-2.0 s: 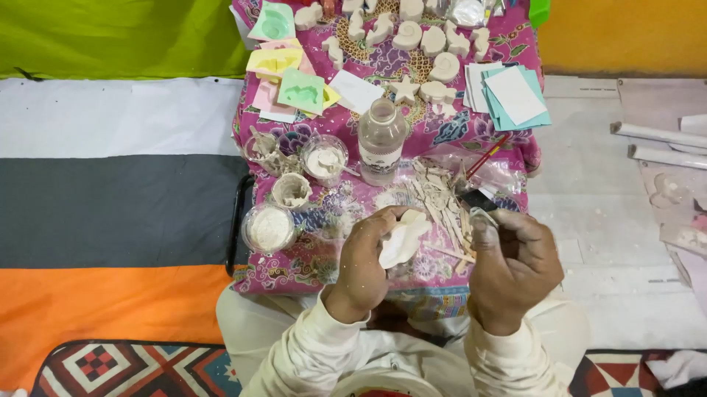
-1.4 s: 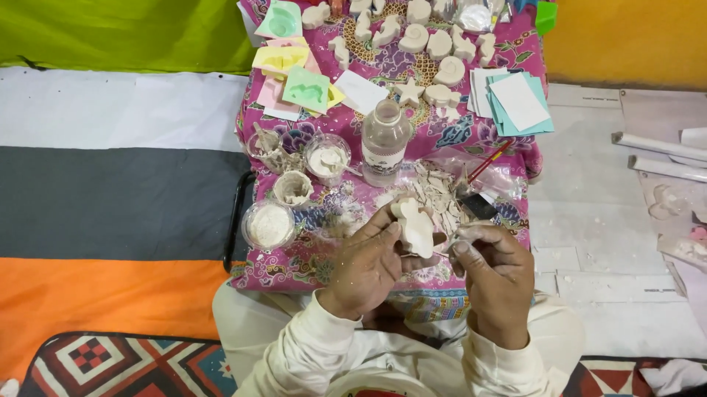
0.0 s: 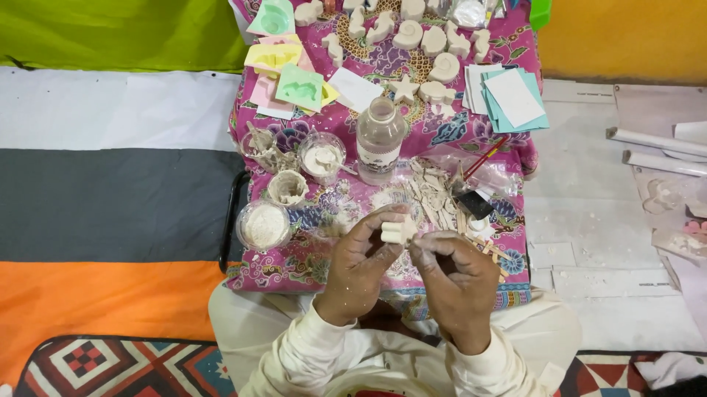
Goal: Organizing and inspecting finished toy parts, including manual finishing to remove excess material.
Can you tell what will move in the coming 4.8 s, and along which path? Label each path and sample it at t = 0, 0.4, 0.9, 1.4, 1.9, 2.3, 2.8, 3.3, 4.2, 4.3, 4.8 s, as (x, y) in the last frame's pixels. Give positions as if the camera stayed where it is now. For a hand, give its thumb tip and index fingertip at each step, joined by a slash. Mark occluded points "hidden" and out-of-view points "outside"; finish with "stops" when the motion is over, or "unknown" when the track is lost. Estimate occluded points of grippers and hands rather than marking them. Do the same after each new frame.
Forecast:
white plaster fish figure: (398, 230) (389, 230) (387, 251) (389, 242) (384, 243) (382, 241) (385, 241) (384, 239) (381, 237) stops
small gray sandpaper piece: (423, 243) (461, 227) (425, 255) (418, 243) (411, 230) (406, 231) (408, 237) hidden hidden hidden hidden
left hand: (401, 250)/(404, 220) (374, 251)/(375, 211) (362, 274)/(361, 252) (371, 265)/(364, 252) (365, 258)/(359, 245) (367, 249)/(354, 242) (366, 244)/(351, 241) (366, 244)/(354, 240) (363, 246)/(351, 240) (358, 242)/(346, 239) (366, 248)/(356, 230)
right hand: (415, 253)/(415, 244) (453, 234)/(460, 221) (431, 261)/(424, 256) (386, 269)/(408, 227) (415, 229)/(406, 242) (406, 229)/(401, 243) (409, 229)/(400, 238) (380, 252)/(402, 235) (383, 241)/(403, 215) (440, 219)/(442, 204) (393, 244)/(389, 243)

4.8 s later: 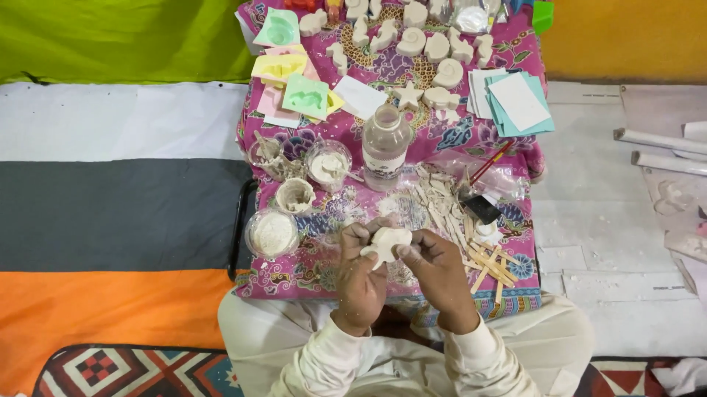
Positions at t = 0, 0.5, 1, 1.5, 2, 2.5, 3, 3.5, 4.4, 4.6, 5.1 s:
white plaster fish figure: (387, 244) (400, 246) (381, 245) (379, 254) (381, 254) (380, 254) (378, 254) (365, 246) (377, 234) (384, 236) (376, 234)
small gray sandpaper piece: hidden hidden (433, 237) (419, 250) (417, 246) (419, 246) (417, 248) (409, 242) (406, 227) (410, 229) (420, 231)
left hand: (375, 251)/(364, 234) (396, 259)/(402, 227) (378, 253)/(376, 215) (399, 261)/(382, 232) (412, 264)/(388, 239) (411, 260)/(388, 240) (401, 249)/(384, 238) (386, 237)/(372, 230) (404, 240)/(380, 219) (418, 248)/(391, 223) (406, 233)/(381, 219)
right hand: (401, 247)/(397, 246) (422, 229)/(414, 254) (439, 242)/(439, 220) (425, 250)/(427, 229) (420, 253)/(425, 229) (415, 252)/(421, 225) (420, 253)/(424, 230) (424, 249)/(426, 227) (425, 248)/(420, 247) (434, 237)/(429, 234) (462, 232)/(475, 219)

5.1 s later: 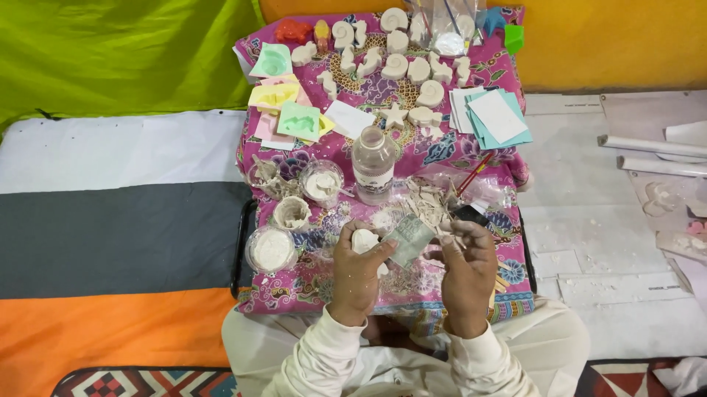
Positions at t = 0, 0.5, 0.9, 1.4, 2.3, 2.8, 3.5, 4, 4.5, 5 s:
white plaster fish figure: (366, 244) (385, 257) (390, 254) (384, 256) (387, 253) (379, 248) (389, 241) (398, 249) (392, 249) (389, 252)
small gray sandpaper piece: (408, 239) (441, 242) (460, 253) (399, 267) (398, 256) (387, 272) (415, 269) (420, 270) (415, 278) (430, 273)
left hand: (394, 242)/(371, 230) (364, 240)/(384, 226) (370, 236)/(396, 220) (371, 242)/(391, 234) (378, 243)/(395, 237) (369, 239)/(388, 230) (372, 246)/(384, 212) (386, 260)/(392, 229) (376, 255)/(380, 225) (370, 250)/(375, 219)
right hand: (447, 238)/(459, 225) (445, 247)/(446, 241) (453, 265)/(440, 251) (397, 284)/(390, 263) (402, 268)/(395, 254) (392, 282)/(385, 270) (412, 266)/(419, 259) (406, 272)/(417, 269) (412, 285)/(418, 267) (435, 279)/(448, 263)

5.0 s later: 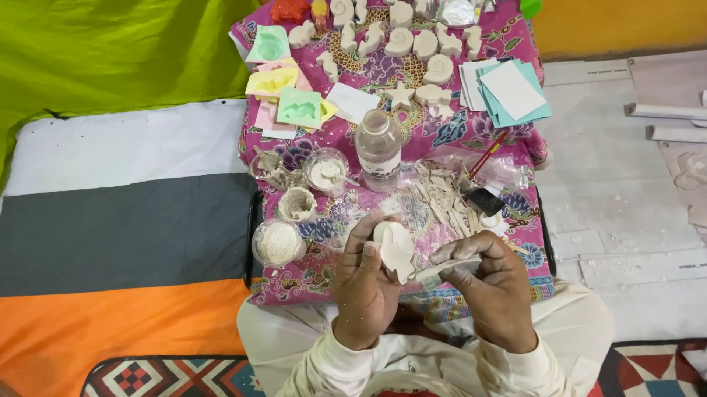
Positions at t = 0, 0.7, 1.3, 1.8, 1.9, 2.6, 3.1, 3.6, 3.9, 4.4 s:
white plaster fish figure: (394, 249) (398, 258) (408, 258) (402, 258) (396, 258) (393, 261) (394, 252) (419, 255) (414, 261) (410, 261)
small gray sandpaper piece: (441, 269) (424, 272) (429, 273) (433, 260) (436, 263) (416, 282) (430, 276) (451, 256) stops
left hand: (373, 248)/(379, 214) (377, 251)/(397, 229) (397, 255)/(411, 236) (373, 236)/(409, 231) (362, 229)/(402, 225) (375, 255)/(402, 228) (381, 242)/(396, 212) (430, 299)/(433, 223) (429, 286)/(424, 228) (423, 291)/(419, 231)
right hand: (447, 274)/(460, 258) (422, 270)/(421, 263) (415, 278)/(431, 281) (430, 258)/(438, 264) (432, 264)/(441, 253) (424, 275)/(433, 276) (426, 281)/(422, 267) (452, 258)/(451, 250) (447, 267)/(451, 249) (439, 262)/(437, 249)

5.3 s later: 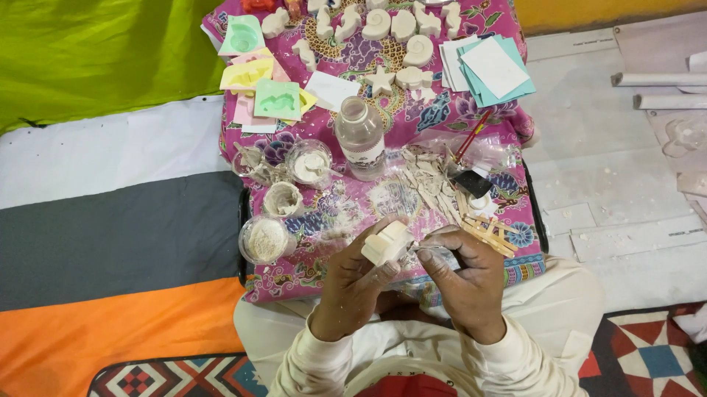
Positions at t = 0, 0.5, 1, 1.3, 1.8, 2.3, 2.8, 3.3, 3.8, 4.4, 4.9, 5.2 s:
white plaster fish figure: (387, 244) (388, 247) (391, 249) (392, 250) (385, 234) (372, 235) (357, 232) stops
small gray sandpaper piece: (429, 253) (427, 255) (430, 261) (430, 257) (443, 259) (432, 246) (421, 243) (413, 244) stops
left hand: (395, 270)/(394, 222) (402, 274)/(396, 221) (404, 273)/(398, 223) (405, 275)/(399, 223) (387, 253)/(381, 211) (390, 240)/(377, 214) (368, 243)/(355, 224) (370, 243)/(360, 229) stops
right hand: (422, 258)/(424, 248) (419, 257)/(422, 247) (417, 254)/(420, 245) (420, 251)/(421, 243) (429, 261)/(431, 253) (417, 241)/(417, 240) (413, 242)/(412, 235) (401, 241)/(401, 237) stops

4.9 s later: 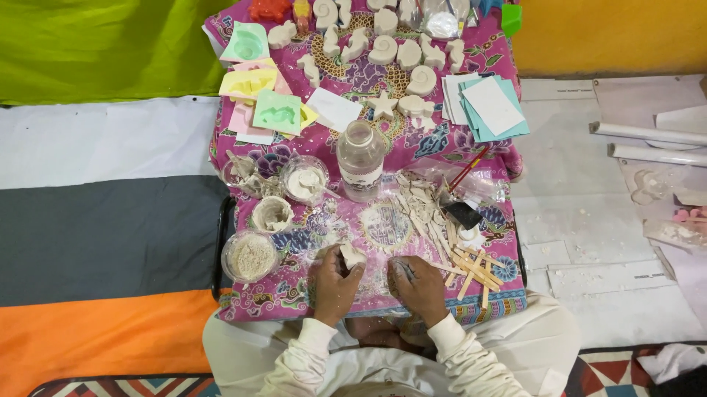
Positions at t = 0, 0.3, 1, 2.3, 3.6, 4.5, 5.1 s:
white plaster fish figure: (351, 256) (350, 256) (347, 244) (376, 265) (379, 269) (378, 255) (368, 256)
small gray sandpaper piece: (404, 269) (404, 269) (407, 256) (402, 274) (405, 269) (417, 253) (416, 250)
left hand: (365, 265)/(355, 250) (364, 264)/(354, 249) (361, 260)/(343, 233) (396, 276)/(379, 234) (399, 273)/(391, 242) (367, 265)/(369, 233) (366, 266)/(359, 223)
right hand: (395, 264)/(393, 258) (396, 266)/(393, 260) (410, 259)/(404, 252) (397, 261)/(399, 268) (397, 268)/(402, 268) (418, 260)/(427, 253) (426, 247)/(428, 248)

